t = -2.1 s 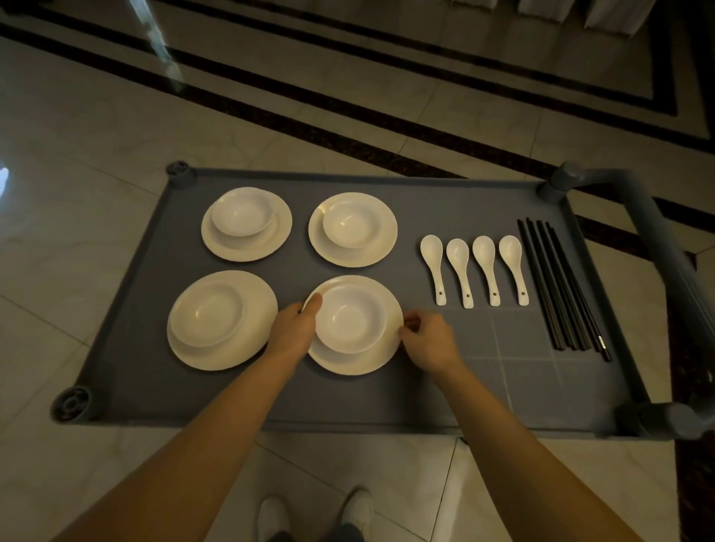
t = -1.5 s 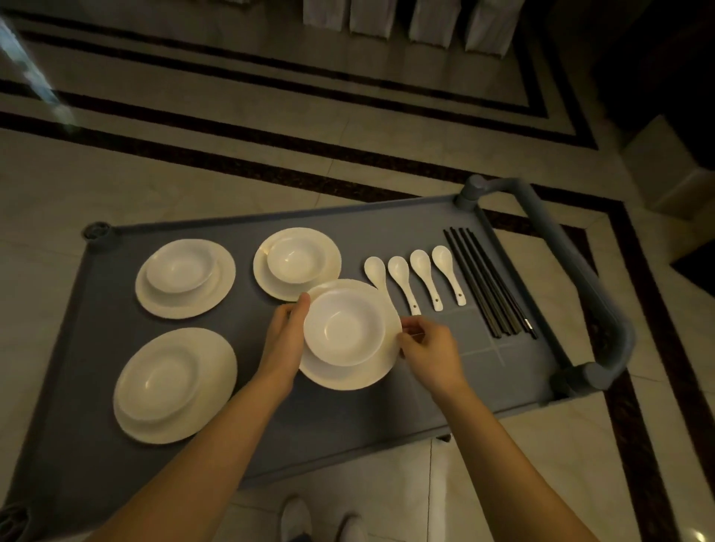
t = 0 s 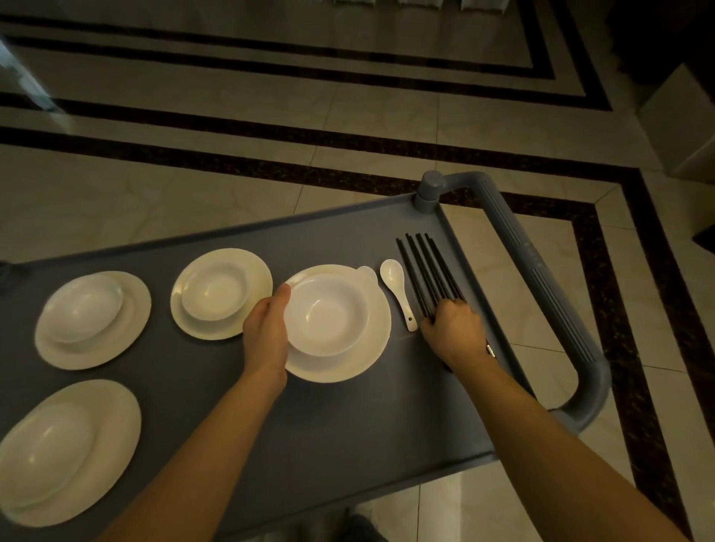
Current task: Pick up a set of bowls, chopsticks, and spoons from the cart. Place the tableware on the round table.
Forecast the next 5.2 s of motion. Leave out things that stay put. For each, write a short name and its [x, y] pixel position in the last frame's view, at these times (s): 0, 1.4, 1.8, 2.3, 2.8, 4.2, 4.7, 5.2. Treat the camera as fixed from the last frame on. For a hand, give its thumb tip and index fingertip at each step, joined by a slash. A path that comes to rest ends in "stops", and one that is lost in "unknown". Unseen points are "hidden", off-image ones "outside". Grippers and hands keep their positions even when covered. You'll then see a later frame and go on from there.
white bowl and plate set: [332, 322] [295, 328] [274, 330] [75, 343] hidden hidden hidden hidden
pair of black chopsticks: [418, 291] [398, 265] [384, 257] [136, 237] hidden hidden hidden hidden
white ceramic spoon: [398, 292] [396, 286] [376, 273] [140, 275] hidden hidden hidden hidden
left hand: [285, 286]/[290, 290] [240, 304]/[242, 309] [213, 308]/[218, 314] outside unknown
right hand: [428, 317]/[439, 324] [395, 306]/[409, 305] [369, 287]/[373, 293] [130, 295]/[162, 312] unknown

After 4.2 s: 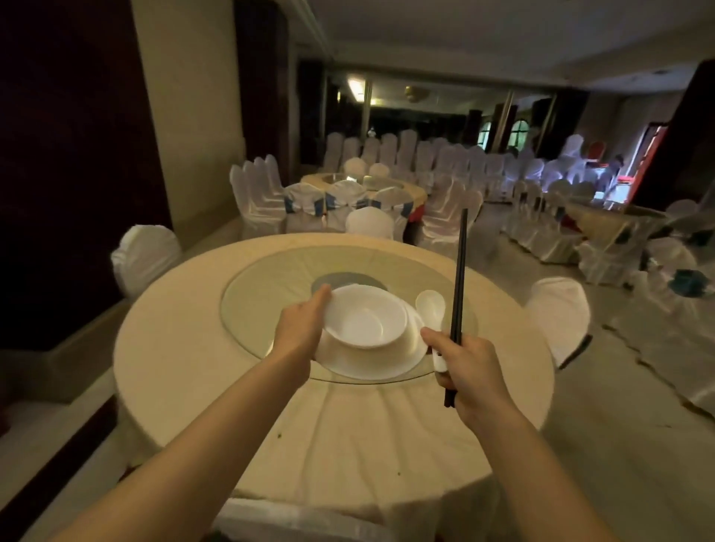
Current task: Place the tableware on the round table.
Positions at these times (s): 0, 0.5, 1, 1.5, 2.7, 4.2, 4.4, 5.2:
white bowl and plate set: [369, 330] [303, 375] [308, 416] [313, 427] stops
pair of black chopsticks: [457, 308] [362, 352] [352, 397] [348, 410] [352, 394] [367, 423] [368, 422] [338, 434]
white ceramic spoon: [433, 324] [351, 367] [346, 412] [348, 426] [325, 417] [321, 427] stops
left hand: [326, 286]/[332, 307] [273, 343]/[278, 358] [287, 385]/[286, 401] [295, 399]/[288, 420] [285, 416]/[288, 417] [349, 460]/[348, 470] [351, 464]/[353, 468] [330, 476]/[332, 483]
right hand: [421, 332]/[428, 348] [338, 371]/[344, 384] [337, 411]/[344, 426] [339, 424]/[348, 442] [337, 408]/[339, 419] [356, 433]/[349, 438] [355, 433]/[347, 440] [332, 450]/[333, 452]

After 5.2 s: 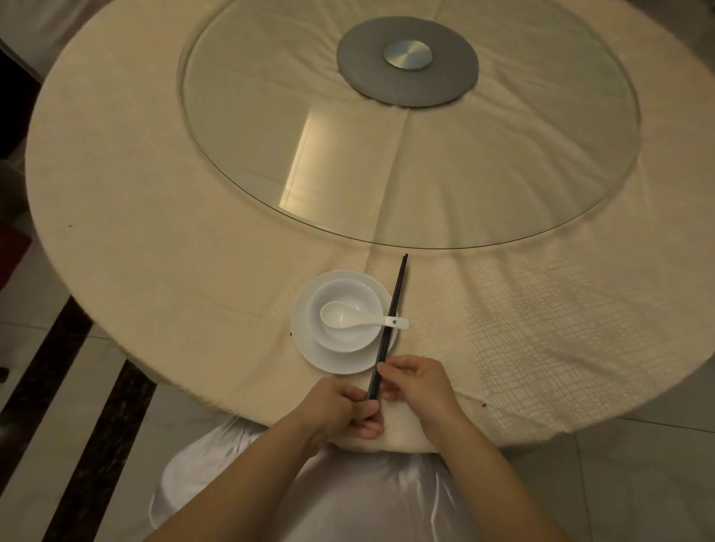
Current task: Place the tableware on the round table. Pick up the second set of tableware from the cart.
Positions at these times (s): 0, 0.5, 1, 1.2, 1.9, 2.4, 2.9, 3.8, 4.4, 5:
pair of black chopsticks: [388, 332] [383, 329] [383, 330] [382, 330] [377, 342] [377, 342] hidden hidden hidden hidden
left hand: [375, 407]/[378, 414] [375, 408]/[379, 414] [373, 405]/[377, 415] [375, 404]/[378, 414] [314, 299]/[296, 325] unknown
right hand: [379, 366]/[380, 367] [377, 365]/[378, 367] [376, 368]/[377, 369] [375, 368]/[377, 368] [438, 308]/[440, 319] unknown

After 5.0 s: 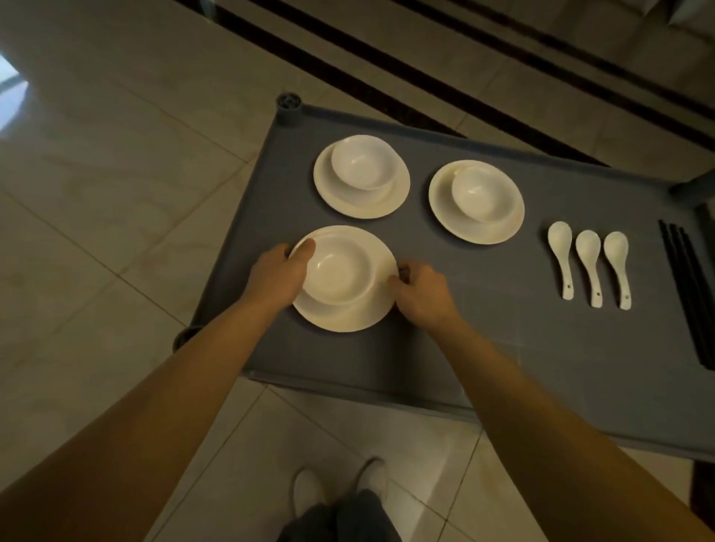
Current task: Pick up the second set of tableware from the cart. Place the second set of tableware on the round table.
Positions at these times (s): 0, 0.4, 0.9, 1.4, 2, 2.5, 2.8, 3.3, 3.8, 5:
white bowl and plate set: [341, 276] [374, 277] [566, 295] [662, 290] [640, 273] [644, 263] [593, 254] [552, 254] [561, 241] hidden
pair of black chopsticks: [683, 293] [683, 293] [683, 293] [683, 293] [687, 289] [701, 300] [699, 274] [632, 252] [669, 227] hidden
white ceramic spoon: [619, 266] [619, 266] [619, 266] [619, 266] [619, 266] [619, 266] [619, 266] [623, 265] [652, 242] hidden
left hand: [308, 237]/[299, 248] [334, 227]/[334, 243] [553, 228]/[553, 239] [637, 227]/[621, 238] [622, 216]/[601, 225] [622, 207]/[608, 211] [573, 202]/[547, 208] [528, 204]/[504, 209] [537, 189]/[507, 194] unknown
right hand: [394, 278]/[391, 278] [438, 279]/[426, 275] [647, 317]/[630, 311] outside [695, 318]/[704, 325] [694, 310]/[688, 325] [691, 291]/[680, 300] [608, 275]/[630, 283] [642, 248]/[636, 257] unknown

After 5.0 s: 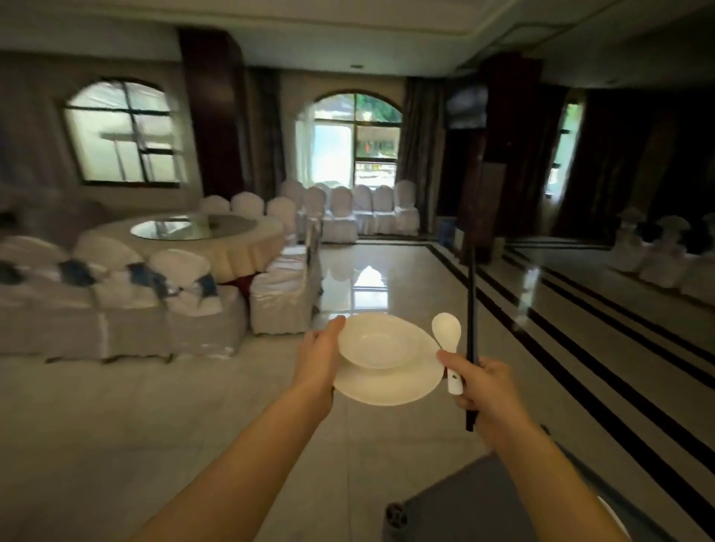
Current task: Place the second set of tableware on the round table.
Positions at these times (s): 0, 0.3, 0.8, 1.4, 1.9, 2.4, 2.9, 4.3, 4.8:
white bowl and plate set: [384, 356] [234, 383] hidden hidden hidden hidden hidden hidden hidden
pair of black chopsticks: [471, 339] [330, 326] hidden hidden hidden hidden hidden hidden hidden
white ceramic spoon: [449, 349] [310, 349] hidden hidden hidden hidden hidden hidden hidden
left hand: [341, 321]/[342, 331] [159, 355]/[162, 366] unknown
right hand: [438, 354]/[447, 371] [298, 359]/[307, 373] unknown

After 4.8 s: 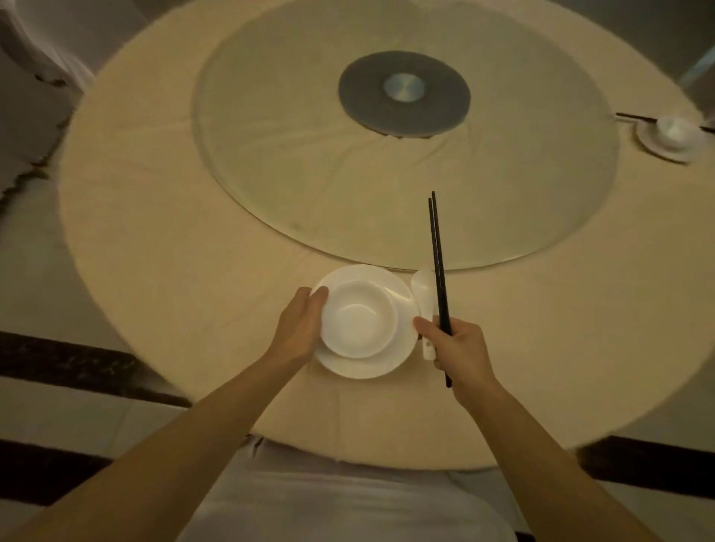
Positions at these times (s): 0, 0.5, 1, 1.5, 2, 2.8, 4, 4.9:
white bowl and plate set: [363, 321] [367, 336] stops
pair of black chopsticks: [440, 289] [430, 315] [447, 306] [425, 297] [414, 314] [424, 317] [449, 352] [400, 359]
white ceramic spoon: [426, 311] [421, 332] [440, 321] [387, 326] [378, 339] [382, 335] stops
left hand: [319, 288]/[326, 299] [338, 308]/[335, 321] [329, 305]/[327, 314] [319, 321]/[325, 326] [332, 330]/[339, 332] [336, 324]/[342, 326] [437, 416]/[441, 421] [400, 417]/[406, 425]
right hand: [416, 321]/[424, 337] [413, 340]/[421, 358] [435, 325]/[432, 350] [411, 326]/[418, 342] [397, 341]/[408, 353] [409, 324]/[409, 345] [432, 367]/[419, 390] [394, 388]/[399, 388]

